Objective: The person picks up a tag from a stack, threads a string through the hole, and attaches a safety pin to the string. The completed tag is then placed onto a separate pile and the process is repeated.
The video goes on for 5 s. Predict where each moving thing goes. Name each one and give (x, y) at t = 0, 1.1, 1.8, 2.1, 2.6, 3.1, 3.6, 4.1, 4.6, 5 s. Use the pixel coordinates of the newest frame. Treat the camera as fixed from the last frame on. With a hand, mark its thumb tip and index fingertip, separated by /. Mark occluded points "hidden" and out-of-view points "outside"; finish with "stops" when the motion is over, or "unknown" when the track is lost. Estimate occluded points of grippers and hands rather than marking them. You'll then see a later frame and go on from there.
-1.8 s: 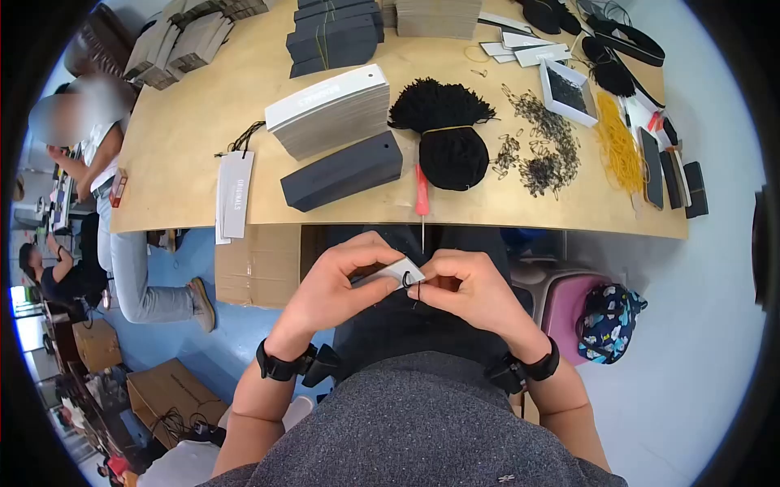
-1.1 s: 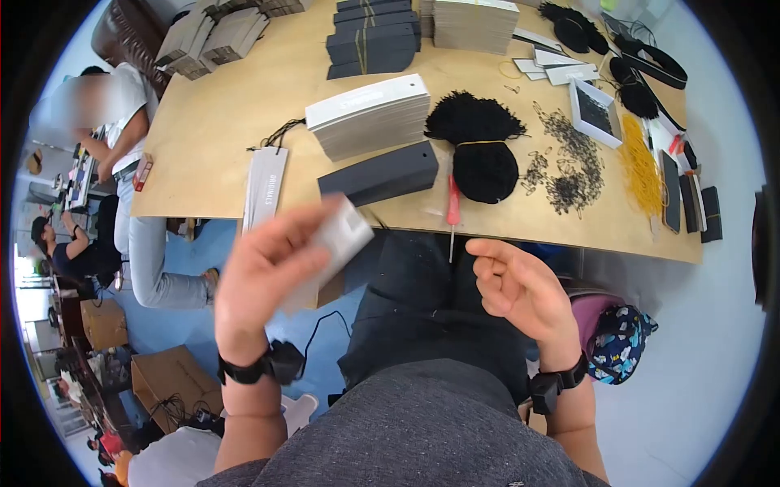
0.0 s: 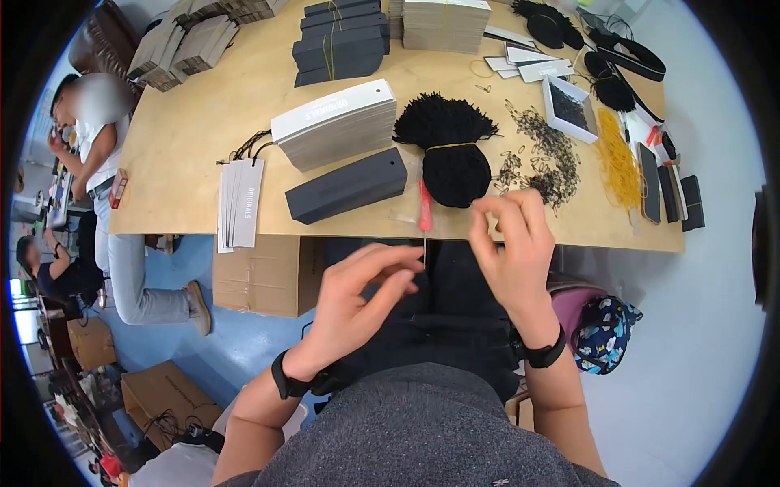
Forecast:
small black safety pin: hidden hidden hidden hidden hidden hidden (503, 192) (443, 256) (433, 261) (430, 263)
left hand: (404, 272)/(421, 253) (421, 262)/(433, 258) (431, 277)/(434, 273) (435, 274)/(440, 271) (434, 270)/(438, 270) (427, 256)/(432, 257) (423, 251)/(429, 252) (420, 249)/(428, 247) (421, 263)/(426, 258) (419, 266)/(423, 262)
right hand: (480, 214)/(485, 206) (453, 269)/(456, 255) (448, 276)/(450, 264) (452, 276)/(457, 269) (497, 229)/(499, 221) (512, 197)/(518, 198) (510, 197)/(514, 196) (453, 250)/(462, 247) (446, 249)/(454, 254) (440, 257)/(450, 259)

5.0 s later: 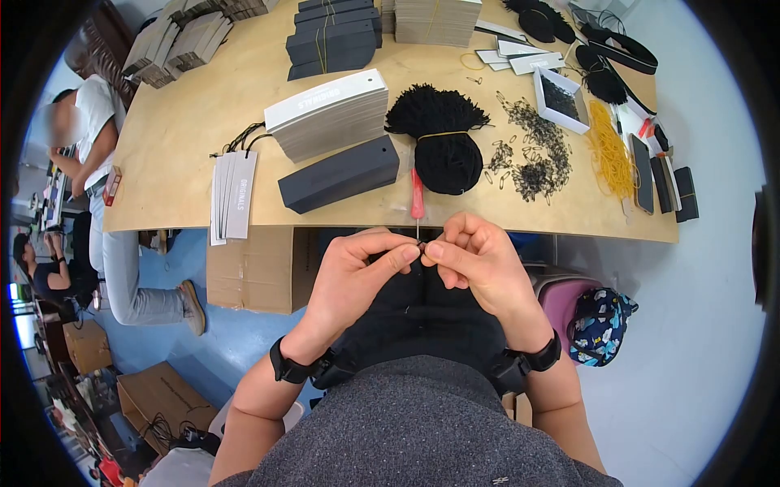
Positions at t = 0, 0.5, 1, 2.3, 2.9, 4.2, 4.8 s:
right hand: (433, 243)/(443, 244) (438, 242)/(447, 242) (441, 240)/(448, 239) (431, 257)/(434, 251) (432, 264)/(433, 249) (427, 270)/(435, 263) (414, 263)/(429, 249)

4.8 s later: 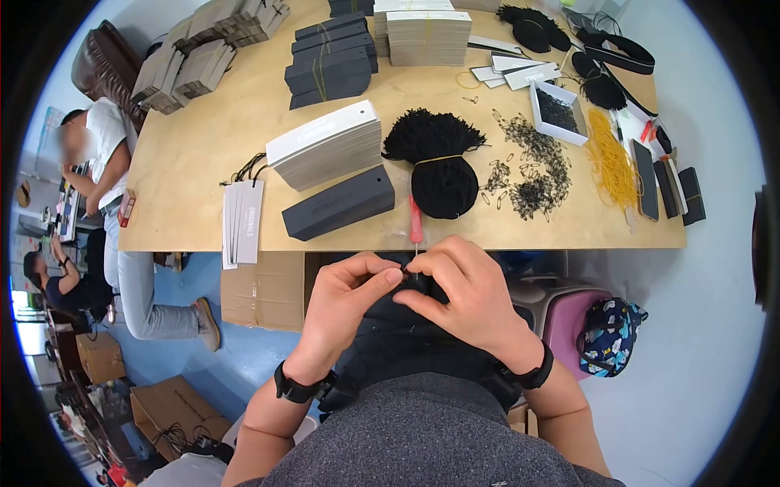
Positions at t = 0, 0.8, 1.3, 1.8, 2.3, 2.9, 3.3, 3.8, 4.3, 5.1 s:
light gray hang tag: (322, 130) (322, 130) (322, 130) (322, 130) (322, 130) (322, 130) (332, 113) (343, 194) (347, 204) (402, 273)
black string: (406, 272) (406, 280) (405, 276) (412, 275) (432, 271) (419, 253) (430, 272) (434, 284) (437, 291) (420, 284)
left hand: (396, 273)/(402, 273) (400, 280)/(406, 280) (395, 278)/(395, 272) (402, 283)/(410, 271) (391, 279)/(399, 270) (374, 225)/(382, 190) (330, 122)/(327, 105) (346, 202)/(343, 174) (343, 216)/(342, 184) (406, 284)/(413, 260)
right hand: (409, 287)/(422, 274) (424, 290)/(423, 274) (418, 284)/(424, 272) (427, 280)/(435, 277) (467, 275)/(475, 265) (427, 260)/(425, 262) (438, 281)/(437, 283) (444, 288)/(444, 289) (445, 295)/(445, 295) (428, 292)/(429, 293)

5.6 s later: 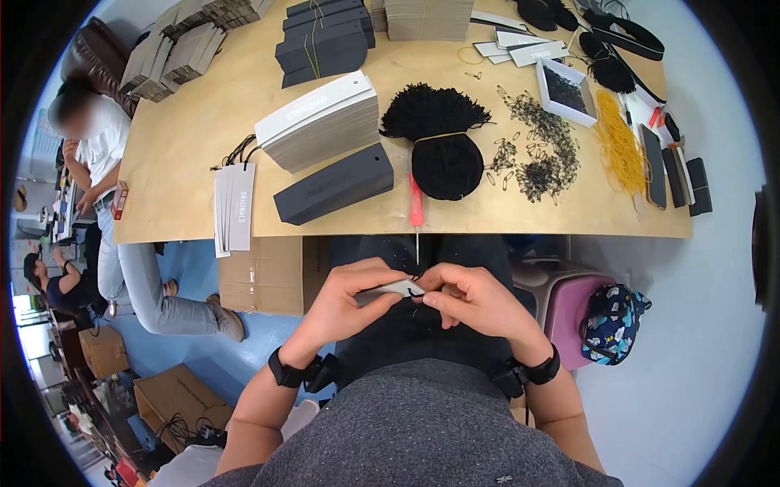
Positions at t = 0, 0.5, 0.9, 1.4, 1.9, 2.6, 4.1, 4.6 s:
light gray hang tag: (390, 291) (392, 299) (382, 293) (379, 290) (261, 274) (226, 197) (222, 206) (222, 206)
black string: (416, 293) (411, 302) (405, 296) (418, 280) (283, 228) (233, 149) (233, 152) hidden
left hand: (396, 299)/(407, 285) (389, 308)/(403, 292) (387, 303)/(396, 286) (386, 299)/(394, 275) (251, 282)/(252, 228) (217, 197)/(211, 169) (425, 281)/(431, 287) (417, 280)/(419, 276)
right hand: (426, 298)/(420, 290) (420, 282)/(420, 278) (423, 298)/(424, 298) (449, 276)/(454, 278) (444, 286)/(422, 271) (457, 236)/(459, 222) (435, 286)/(421, 258) (462, 248)/(470, 235)

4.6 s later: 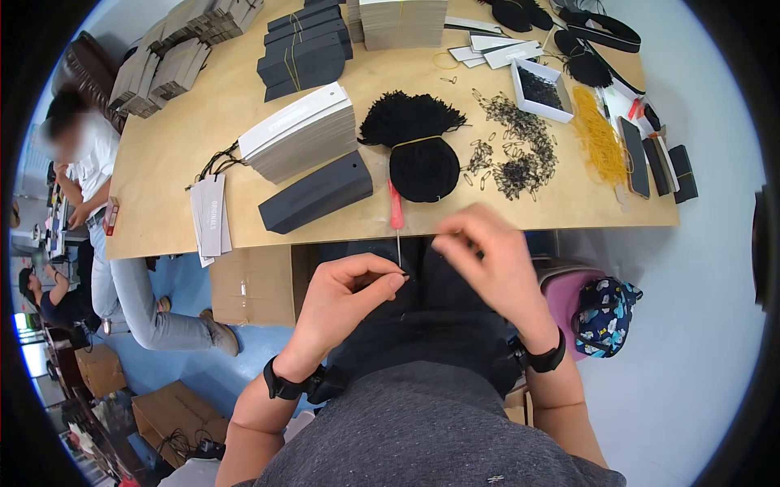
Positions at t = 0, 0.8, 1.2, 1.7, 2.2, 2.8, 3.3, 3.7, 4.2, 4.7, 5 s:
black string: (405, 275) (405, 261) (409, 260) (409, 254) (408, 258) (390, 263) (401, 267) (403, 279) (401, 263) (399, 266) (404, 269)
small black safety pin: hidden (471, 178) (493, 194) (420, 255) (413, 257) hidden hidden hidden hidden hidden hidden
left hand: (398, 281)/(401, 277) (398, 264)/(401, 259) (400, 262)/(405, 256) (399, 258)/(404, 252) (398, 259)/(403, 256) (369, 272)/(386, 265) (396, 276)/(398, 264) (397, 277)/(409, 275) (391, 271)/(390, 269) (392, 273)/(394, 267) (394, 280)/(401, 273)
right hand: (441, 247)/(448, 234) (482, 186)/(484, 184) (496, 203)/(503, 201) (424, 243)/(430, 264) (424, 253)/(426, 236) (418, 260)/(424, 256) (422, 280)/(420, 265) (419, 282)/(412, 268) (415, 270)/(418, 259) (412, 274)/(413, 265) (417, 276)/(421, 268)

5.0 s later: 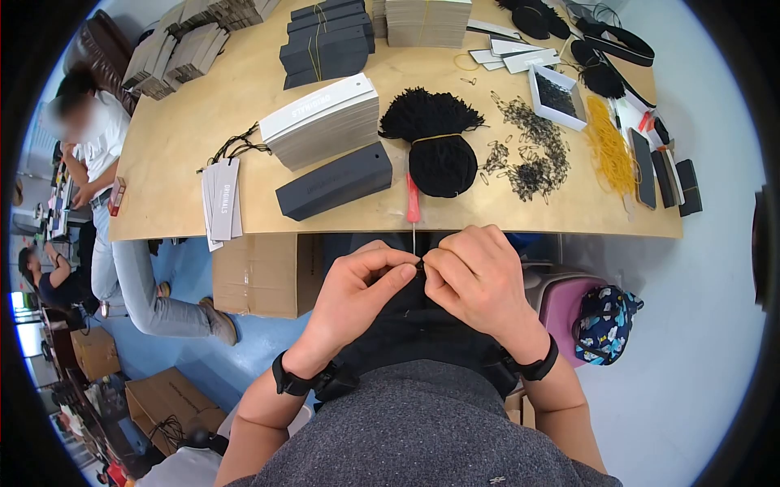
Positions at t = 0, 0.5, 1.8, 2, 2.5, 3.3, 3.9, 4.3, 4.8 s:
light gray hang tag: (317, 106) (317, 106) (317, 106) (317, 106) (317, 106) (317, 106) (338, 169) (336, 163) (347, 171)
black string: (420, 262) (428, 276) (418, 264) (424, 262) (439, 264) (426, 251) (424, 263) (426, 274) (433, 278)
left hand: (410, 272)/(417, 266) (418, 280)/(420, 274) (413, 267)/(415, 269) (410, 266)/(418, 259) (407, 265)/(418, 255) (340, 128)/(344, 84) (341, 184)/(337, 154) (336, 180)/(333, 149) (342, 184)/(343, 153)
right hand: (433, 270)/(438, 261) (436, 278)/(443, 275) (436, 276)/(437, 263) (439, 270)/(443, 259) (466, 261)/(471, 257) (440, 251)/(438, 254) (436, 269)/(439, 267) (437, 282)/(439, 279) (441, 284)/(443, 282)

